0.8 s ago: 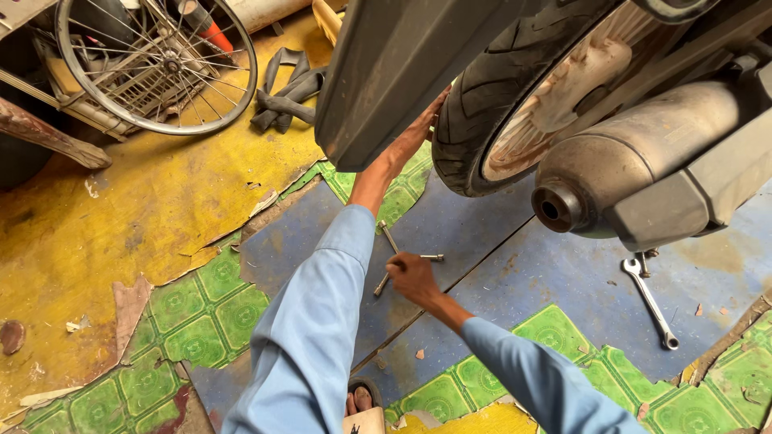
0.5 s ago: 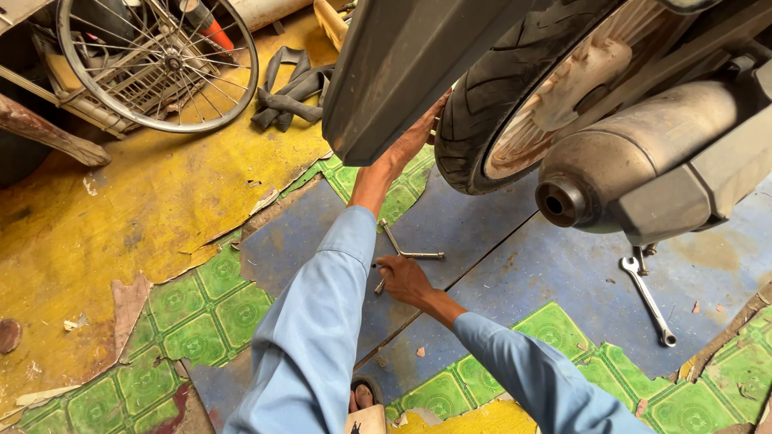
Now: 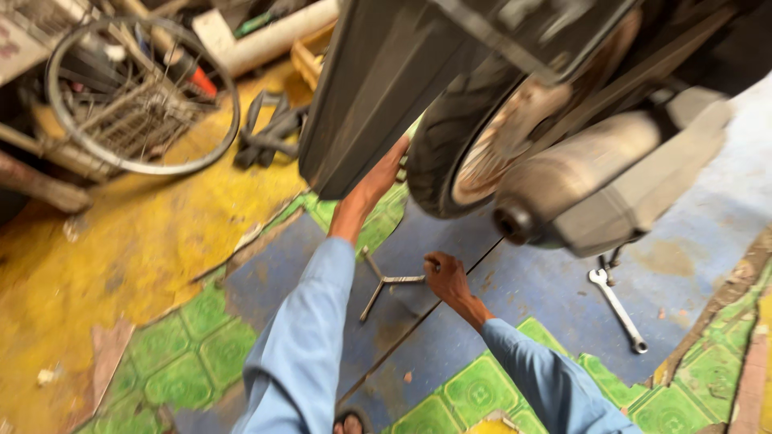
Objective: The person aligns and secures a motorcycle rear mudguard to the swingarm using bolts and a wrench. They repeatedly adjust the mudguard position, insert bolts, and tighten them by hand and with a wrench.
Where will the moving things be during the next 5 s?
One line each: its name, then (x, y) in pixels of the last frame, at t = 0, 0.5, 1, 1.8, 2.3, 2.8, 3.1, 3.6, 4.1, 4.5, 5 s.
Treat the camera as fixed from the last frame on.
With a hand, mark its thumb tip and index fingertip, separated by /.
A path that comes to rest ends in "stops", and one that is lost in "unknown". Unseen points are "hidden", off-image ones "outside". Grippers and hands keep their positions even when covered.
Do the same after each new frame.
small dark bolt: (434, 264) (544, 279) (659, 350) hidden hidden hidden hidden hidden hidden hidden hidden
left hand: (405, 136)/(410, 146) (405, 241)/(388, 240) (556, 389)/(509, 379) unknown
right hand: (423, 255)/(422, 251) (533, 275)/(541, 273) (648, 361)/(647, 361) unknown

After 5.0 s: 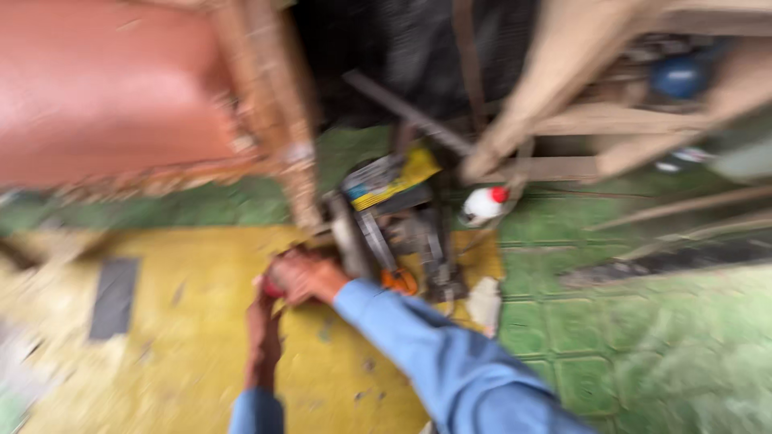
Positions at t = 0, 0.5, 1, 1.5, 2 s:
red-rimmed oval lid: (280, 277) (292, 284) (285, 291) (293, 247) (311, 250)
small oval grease tub with sticks: hidden (316, 298) (296, 303) stops
left hand: (258, 284)/(272, 275) (257, 282)/(286, 285) (262, 291)/(266, 279) (269, 306)/(259, 298) (284, 318)/(264, 310)
right hand: (294, 303)/(282, 271) (297, 297)/(283, 255) (280, 306)/(270, 251) (302, 262)/(295, 230) (291, 276)/(278, 280)

